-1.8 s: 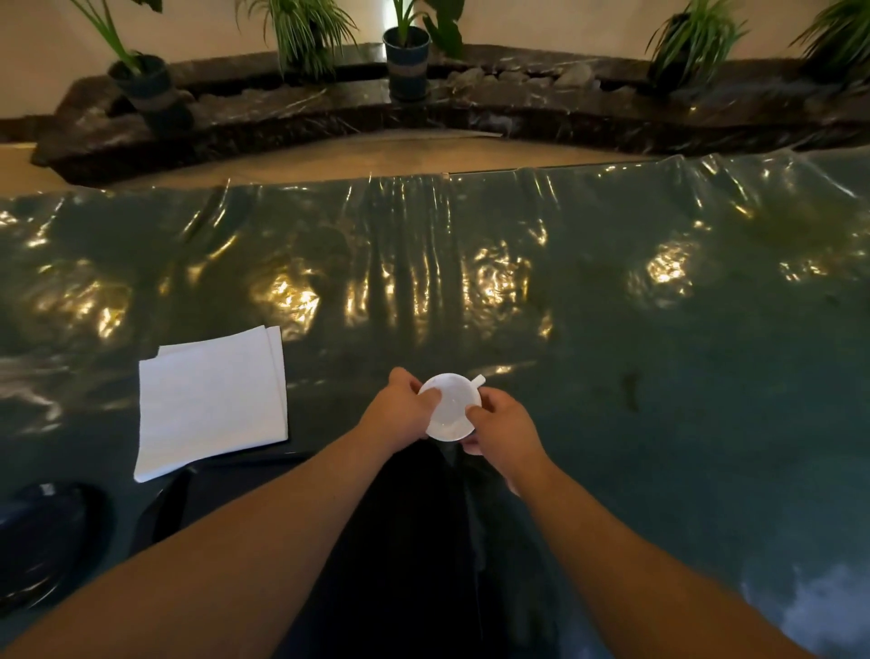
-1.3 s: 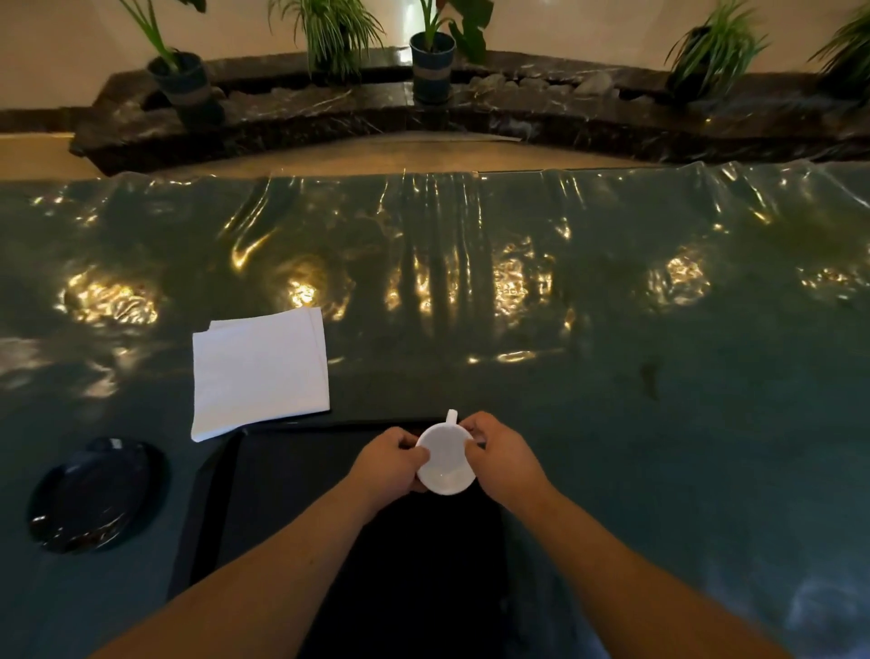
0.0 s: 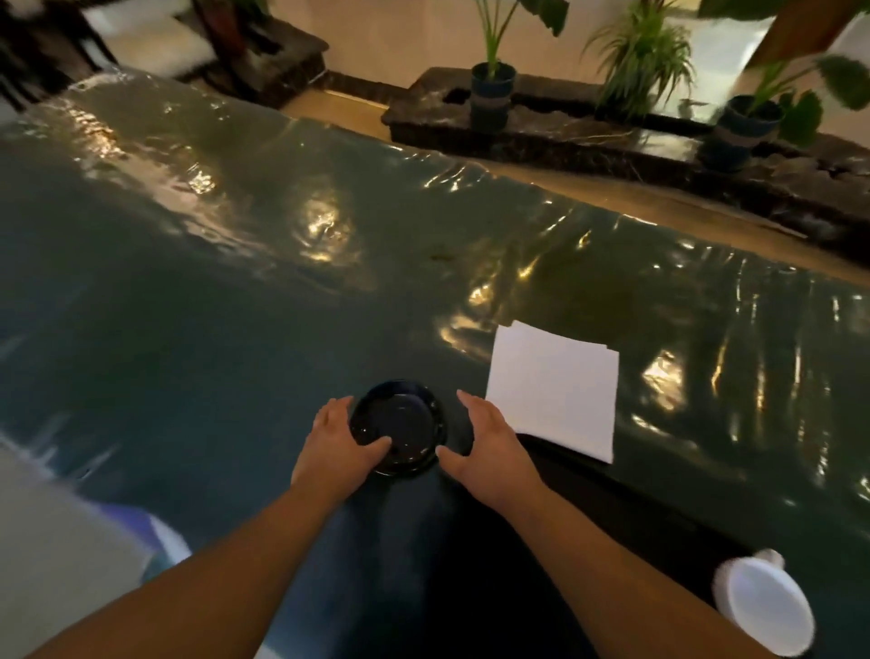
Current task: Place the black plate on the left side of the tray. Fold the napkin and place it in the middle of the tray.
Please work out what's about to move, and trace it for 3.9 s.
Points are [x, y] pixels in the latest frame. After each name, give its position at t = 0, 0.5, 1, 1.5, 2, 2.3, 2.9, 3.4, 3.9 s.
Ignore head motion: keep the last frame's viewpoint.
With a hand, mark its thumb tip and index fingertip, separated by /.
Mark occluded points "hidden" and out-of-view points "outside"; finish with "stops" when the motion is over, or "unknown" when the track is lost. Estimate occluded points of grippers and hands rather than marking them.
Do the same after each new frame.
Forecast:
black plate: [400, 427] [421, 438] [546, 506] [555, 508] stops
white napkin: [555, 389] [555, 389] [555, 389] [555, 389] [555, 389] [555, 386] [559, 383] [602, 386] [675, 481]
left hand: [390, 442]/[348, 401] [383, 426]/[373, 422] [508, 479]/[507, 465] [517, 476]/[514, 470] [508, 424]/[490, 411] [513, 424]/[503, 414] [489, 421]/[498, 408] [565, 336]/[555, 339] [646, 420]/[651, 421]
right hand: [435, 447]/[461, 388] [452, 423]/[451, 424] [606, 515]/[598, 504] [613, 525]/[599, 512] [638, 461]/[639, 448] [619, 438]/[620, 430] [613, 446]/[605, 432] [694, 362]/[687, 360] [798, 435]/[744, 436]

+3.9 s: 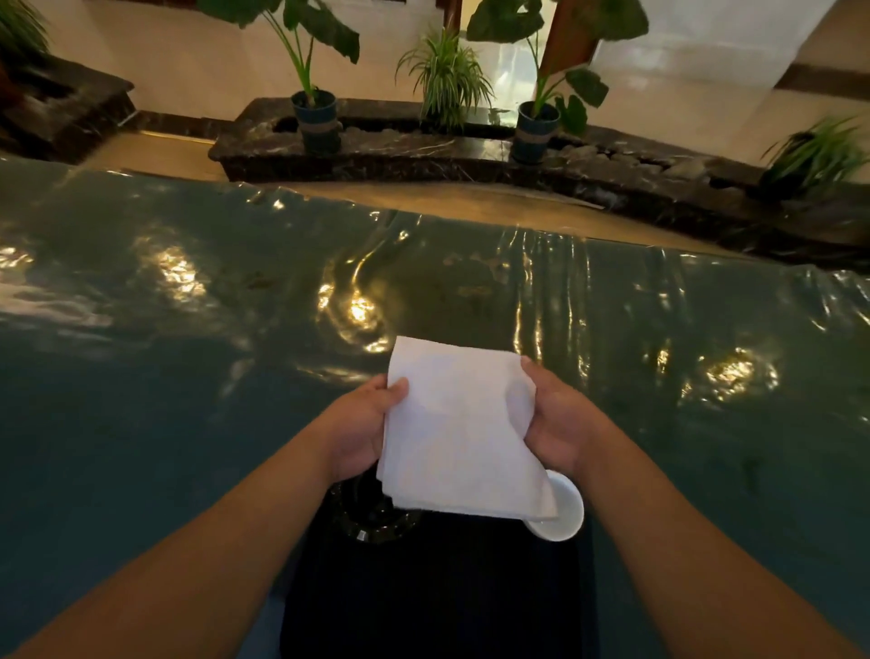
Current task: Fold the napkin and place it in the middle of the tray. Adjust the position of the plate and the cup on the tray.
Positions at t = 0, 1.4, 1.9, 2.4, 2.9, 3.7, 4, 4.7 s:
black plate: [372, 512] [372, 512] [372, 512] [380, 485] [386, 479] [413, 484] [426, 485] [445, 488]
white napkin: [462, 429] [446, 582] [416, 603] [404, 623] stops
left hand: [407, 386]/[419, 385] [399, 599]/[394, 570] [368, 575]/[338, 585] [381, 517]/[381, 472] [383, 510]/[385, 467] [407, 514]/[409, 472] [418, 517]/[421, 474] [439, 518]/[441, 477]
right hand: [514, 365]/[491, 377] [513, 622]/[515, 586] [489, 619]/[503, 608] [396, 524]/[386, 481] [403, 520]/[389, 487] [426, 528]/[413, 493] [438, 528]/[424, 495] [457, 533]/[443, 497]

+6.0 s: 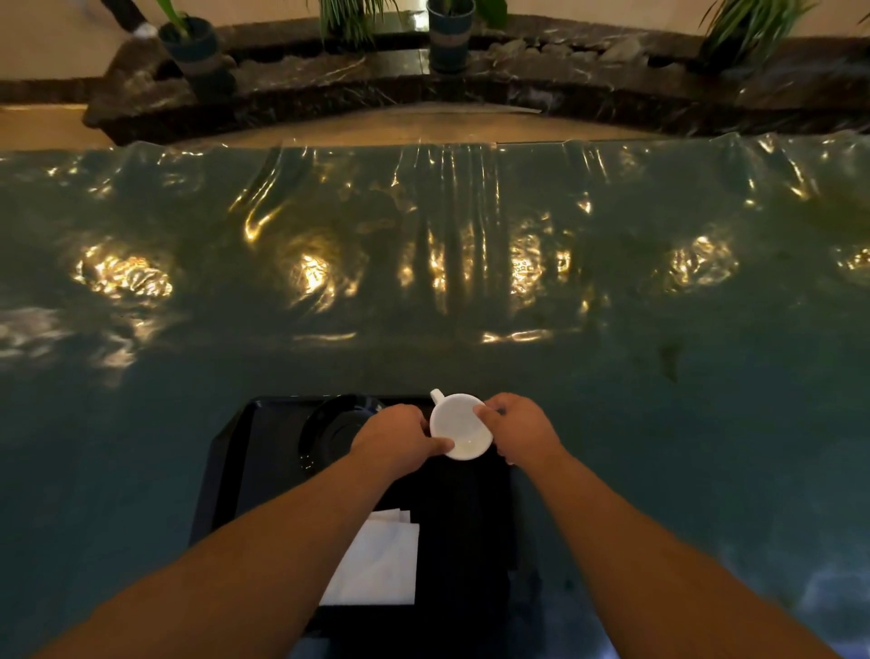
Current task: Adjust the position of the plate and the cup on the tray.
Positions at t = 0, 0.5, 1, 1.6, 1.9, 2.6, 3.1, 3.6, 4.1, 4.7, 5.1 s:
white cup: [461, 425] [461, 426] [462, 424] [460, 422] [460, 423] [459, 419] [453, 414] [424, 415] stops
white napkin: [374, 561] [374, 561] [374, 561] [374, 561] [374, 561] [374, 561] [374, 561] [374, 561] [374, 561] [368, 556] [364, 539]
left hand: [451, 441]/[425, 440] [441, 423]/[419, 435] [444, 406]/[423, 403] [446, 433]/[423, 429] [440, 410]/[427, 423] [443, 424]/[421, 439] [385, 480]/[353, 416] [376, 486]/[353, 418] [362, 484]/[350, 438] [294, 574]/[296, 543] [292, 557]/[296, 527]
right hand: [479, 405]/[482, 413] [489, 423]/[493, 431] [483, 431]/[493, 438] [482, 402]/[491, 419] [489, 426]/[491, 435] [488, 399]/[488, 402] [437, 445]/[464, 380] [404, 447]/[432, 383] [390, 454]/[417, 389] [400, 579]/[393, 544] [405, 558]/[400, 526]

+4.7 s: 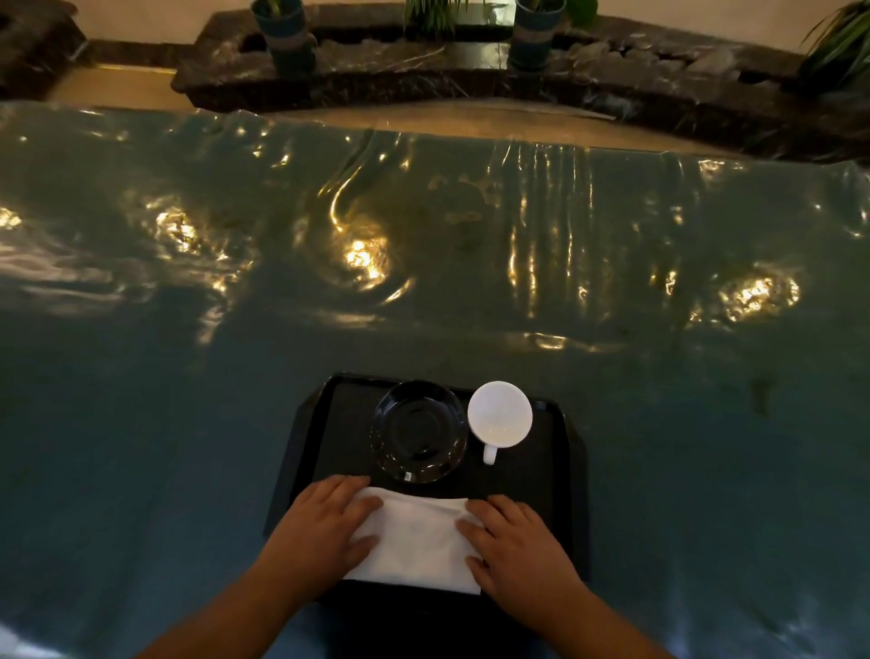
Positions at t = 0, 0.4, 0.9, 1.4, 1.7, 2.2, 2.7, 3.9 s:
white cup: [499, 414] [499, 414] [499, 414] [499, 414] [484, 410] [479, 409] [494, 413] [494, 413]
white napkin: [415, 541] [417, 524] [419, 509] [426, 512] [426, 512] [426, 512] [413, 510] [416, 510]
left hand: [367, 548]/[366, 518] [367, 531]/[367, 502] [373, 512]/[364, 488] [411, 480]/[390, 430] [433, 476]/[413, 413] [420, 479]/[414, 411] [369, 503]/[360, 485] [367, 527]/[363, 491]
right hand: [470, 570]/[462, 535] [476, 551]/[469, 518] [479, 535]/[472, 495] [465, 472]/[465, 431] [466, 423]/[489, 367] [463, 423]/[482, 369] [460, 513]/[453, 479] [478, 540]/[466, 503]

